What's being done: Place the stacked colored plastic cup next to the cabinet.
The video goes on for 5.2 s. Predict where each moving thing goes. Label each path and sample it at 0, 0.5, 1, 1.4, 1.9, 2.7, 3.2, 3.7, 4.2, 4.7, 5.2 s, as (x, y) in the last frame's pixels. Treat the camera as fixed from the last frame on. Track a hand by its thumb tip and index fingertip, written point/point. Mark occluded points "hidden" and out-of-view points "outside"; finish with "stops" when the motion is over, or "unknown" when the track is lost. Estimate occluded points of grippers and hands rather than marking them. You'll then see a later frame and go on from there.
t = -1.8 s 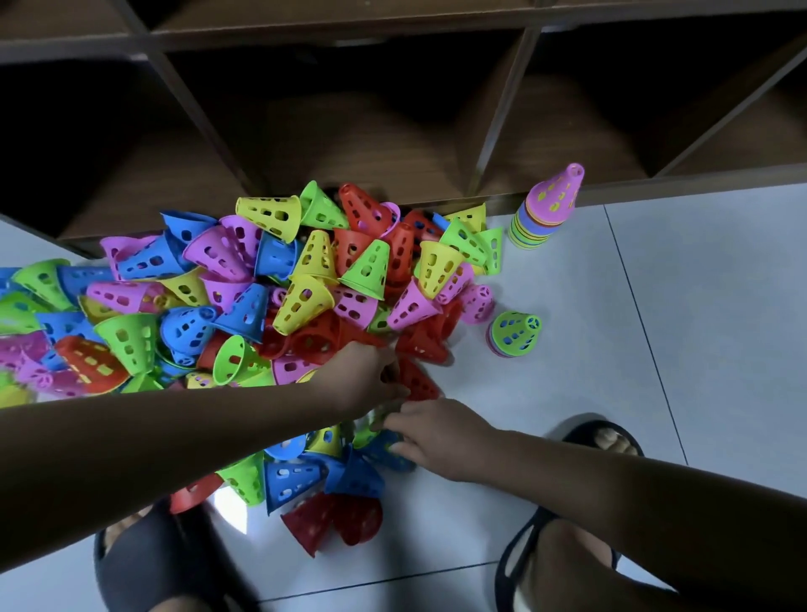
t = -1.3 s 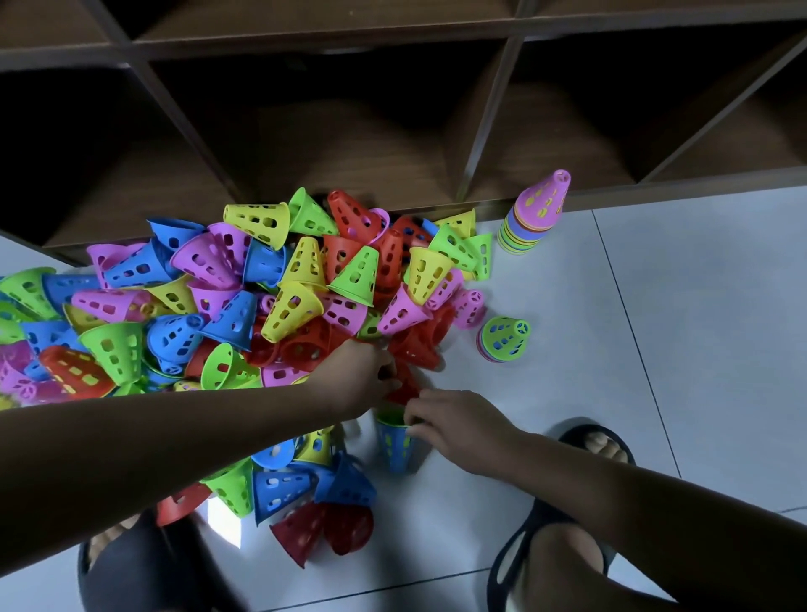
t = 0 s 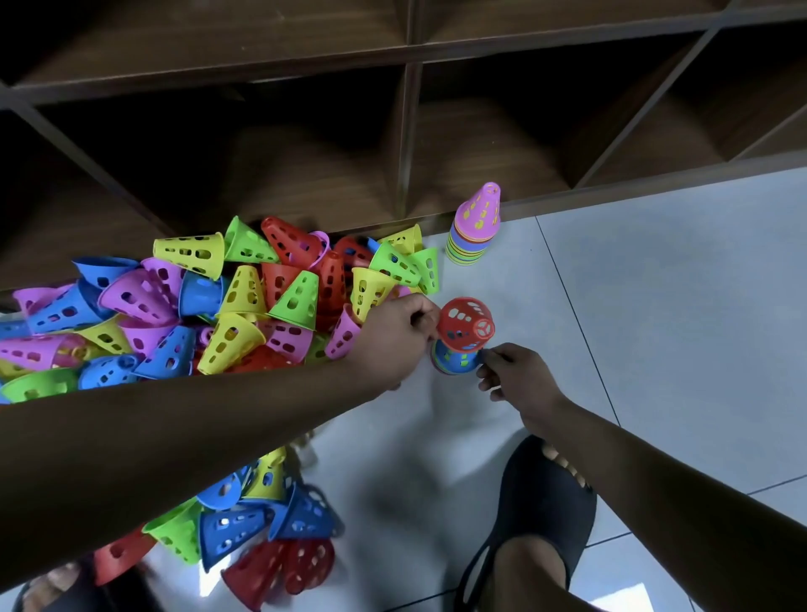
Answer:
red perforated cone cup: (465, 324) (433, 350) (433, 350) (433, 350) (433, 350) (433, 350) (433, 350) (433, 350) (433, 350) (433, 350) hidden
pink perforated cone cup: (343, 334) (347, 335) (352, 335) (349, 344) (354, 335) (434, 320) (466, 348) (449, 350) stops
yellow perforated cone cup: (369, 291) (369, 291) (369, 291) (369, 291) (369, 291) (369, 291) (369, 291) (376, 293) (377, 295) (379, 314) (384, 325)
left hand: (428, 312)/(437, 328) (390, 336)/(394, 341) (350, 328)/(357, 312) (340, 338)/(340, 338) (338, 328)/(335, 332) (401, 319)/(402, 340) (424, 332)/(426, 344) (378, 277)/(381, 260) (372, 280)/(383, 250) (366, 293)/(369, 292) (373, 306)/(375, 307)
right hand: (485, 358)/(481, 367) (466, 399)/(461, 404) (408, 373)/(404, 367) (380, 347)/(390, 360) (407, 343)/(414, 365) (491, 352)/(483, 366) (475, 388)/(470, 393) (402, 426)/(398, 400) (425, 408)/(450, 410) (408, 413)/(426, 409) (462, 396)/(482, 390)

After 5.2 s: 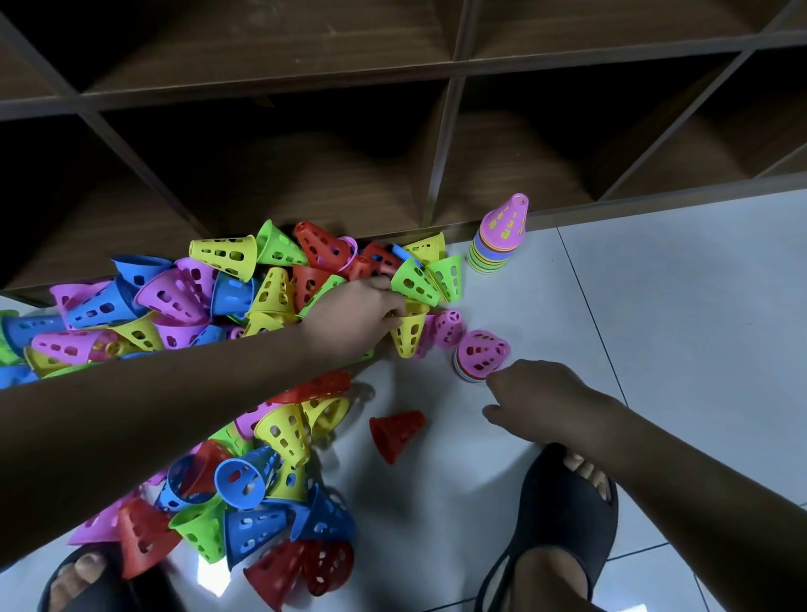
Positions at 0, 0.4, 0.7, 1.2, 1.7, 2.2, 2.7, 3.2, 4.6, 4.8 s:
yellow perforated cone cup: (409, 331) (402, 320) (423, 324) (479, 327) (470, 338) hidden hidden hidden hidden hidden
red perforated cone cup: (396, 433) (391, 443) (393, 463) (418, 433) (512, 334) (485, 358) (485, 358) (485, 358) hidden hidden
pink perforated cone cup: (426, 334) (426, 334) (426, 334) (440, 331) (451, 328) (461, 326) (423, 346) (421, 364) (480, 326) (473, 338)
pink perforated cone cup: (449, 328) (449, 328) (449, 328) (449, 328) (449, 328) (449, 328) (449, 328) (444, 332) (480, 365) (471, 376)
left hand: (402, 312)/(402, 312) (386, 303)/(387, 305) (399, 307)/(402, 313) (441, 313)/(451, 322) (450, 326)/(462, 336) (433, 335)/(434, 330) (399, 327)/(404, 327) (398, 350)/(404, 351) (433, 319)/(435, 341) (431, 328)/(432, 353)
right hand: (487, 404)/(506, 398) (415, 465)/(384, 429) (410, 464)/(389, 440) (446, 423)/(447, 431) (536, 353)/(535, 368) (526, 368)/(523, 374) (464, 315)/(470, 305) (456, 327)/(451, 313) (485, 369)/(494, 350) (465, 372)/(486, 362)

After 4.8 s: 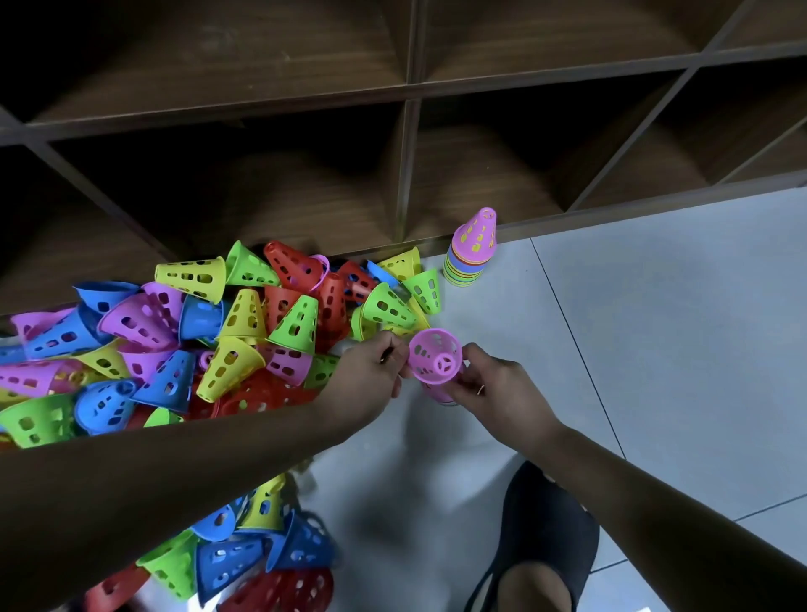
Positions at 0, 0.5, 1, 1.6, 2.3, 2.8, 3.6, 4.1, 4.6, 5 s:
pink perforated cone cup: (435, 357) (449, 375) (403, 384) (399, 387) (399, 387) (399, 387) hidden hidden hidden hidden
green perforated cone cup: (388, 307) (388, 307) (388, 307) (387, 306) (393, 309) (412, 358) hidden hidden hidden hidden
yellow perforated cone cup: (415, 318) (415, 318) (415, 318) (409, 321) (447, 322) (480, 309) (399, 382) stops
green perforated cone cup: (426, 289) (426, 289) (426, 289) (426, 289) (426, 289) (426, 289) (426, 289) (420, 287) (432, 315) (419, 310)
left hand: (403, 344)/(404, 370) (418, 363)/(421, 382) (380, 371)/(373, 382) (381, 310)/(365, 295) (371, 301)/(373, 313) (385, 347)/(383, 371) (374, 369)/(369, 375) (361, 343)/(378, 324) (350, 332)/(368, 322) (352, 328)/(365, 320)
right hand: (438, 388)/(460, 376) (452, 413)/(454, 372) (433, 403)/(420, 375) (425, 340)/(428, 326) (473, 335)/(471, 342) (505, 334)/(500, 338) (447, 381)/(446, 386) (438, 303)/(431, 282) (436, 301)/(437, 289) (437, 304)/(445, 311)

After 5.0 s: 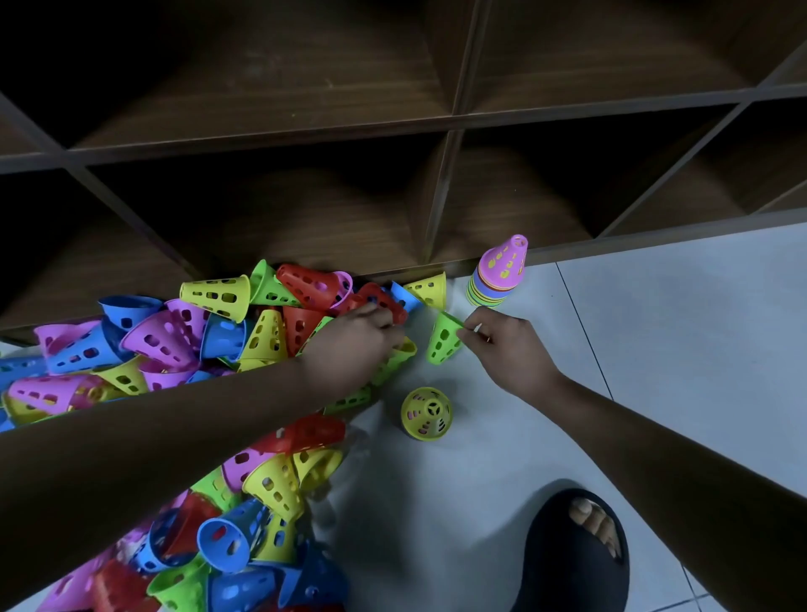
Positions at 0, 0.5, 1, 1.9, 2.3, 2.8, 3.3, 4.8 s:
green perforated cone cup: (445, 338) (437, 381) (426, 419) hidden hidden hidden hidden hidden
green perforated cone cup: (395, 360) (408, 332) (426, 370) (426, 415) (426, 415) (426, 415) (426, 415) hidden
green perforated cone cup: (315, 333) hidden hidden (352, 349) (352, 356) (354, 358) (387, 373) hidden
yellow perforated cone cup: (429, 290) (429, 290) (429, 290) (429, 290) (429, 290) (434, 295) (465, 312) (419, 422)
red perforated cone cup: (299, 327) (299, 327) (299, 327) (299, 327) (299, 327) (299, 327) (299, 327) (323, 319)
left hand: (375, 353)/(388, 345) (379, 326)/(383, 333) (387, 361)/(395, 372) (380, 384)/(381, 385) (365, 365)/(358, 340) (365, 362)/(354, 338) (394, 366)/(390, 348) (336, 329)/(337, 304)
right hand: (463, 331)/(471, 339) (469, 376)/(469, 391) (454, 397)/(461, 416) (463, 393)/(461, 399) (449, 327)/(453, 331) (438, 305)/(443, 312) (491, 327)/(487, 339) (459, 388)/(464, 397)

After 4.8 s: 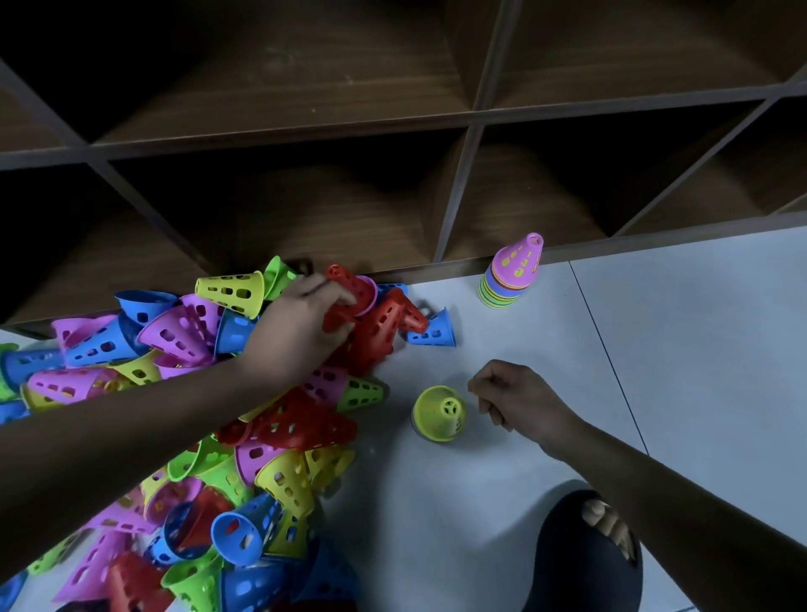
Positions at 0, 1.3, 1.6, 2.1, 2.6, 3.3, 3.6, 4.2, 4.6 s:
red perforated cone cup: (338, 315) (392, 341) (429, 365) (444, 415) hidden hidden hidden hidden hidden
blue perforated cone cup: (434, 331) (461, 340) (493, 336) (470, 387) (441, 415) stops
red perforated cone cup: (375, 334) (375, 334) (375, 334) (375, 334) (375, 334) (423, 327) (435, 323) (500, 296) (499, 348)
red perforated cone cup: hidden hidden hidden (373, 339) (373, 339) (379, 356) (398, 357) (439, 351) (451, 376)
left hand: (349, 326)/(350, 301) (368, 323)/(367, 331) (395, 352)/(398, 365) (410, 392)/(417, 401) (390, 365)/(393, 364) (373, 347)/(377, 345) (388, 351)/(392, 348) (402, 336)/(408, 350) (414, 362)/(417, 379)
right hand: (472, 386)/(477, 396) (482, 341)/(483, 354) (521, 350)/(517, 357) (499, 390)/(491, 396) (481, 380)/(483, 390) (444, 351)/(425, 333) (468, 349)/(449, 333) (531, 305)/(530, 331) (520, 359)/(532, 385)

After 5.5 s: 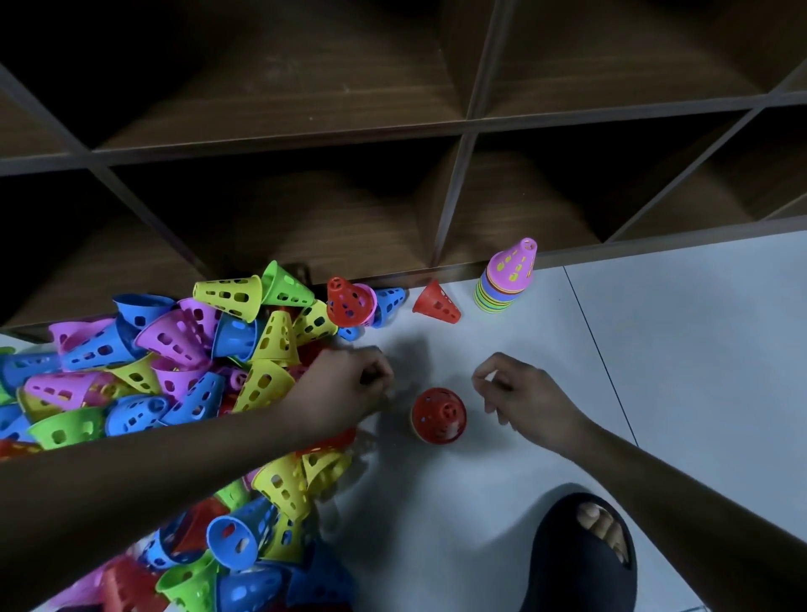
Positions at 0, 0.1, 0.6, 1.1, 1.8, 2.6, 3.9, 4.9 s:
red perforated cone cup: (435, 303) (435, 303) (428, 307) (452, 321) (471, 383) (437, 416) (437, 416) hidden
red perforated cone cup: (347, 302) (347, 302) (349, 301) (368, 316) (440, 411) hidden hidden hidden
pink perforated cone cup: (367, 303) (367, 303) (367, 303) (367, 303) (367, 303) (378, 362) (382, 341) (439, 398)
blue perforated cone cup: (390, 303) (390, 303) (390, 303) (390, 303) (390, 303) (390, 303) (433, 294) (443, 439)
left hand: (385, 381)/(388, 384) (372, 350)/(380, 350) (349, 302)/(347, 271) (364, 312)/(359, 284) (453, 423)/(438, 369) (381, 383)/(389, 361) (358, 353)/(367, 340) (398, 387)/(401, 423)
right hand: (479, 382)/(478, 387) (470, 362)/(467, 361) (450, 316)/(427, 277) (464, 324)/(472, 325) (504, 377)/(523, 407) (455, 359)/(454, 366) (452, 316)/(454, 310) (473, 410)/(476, 439)

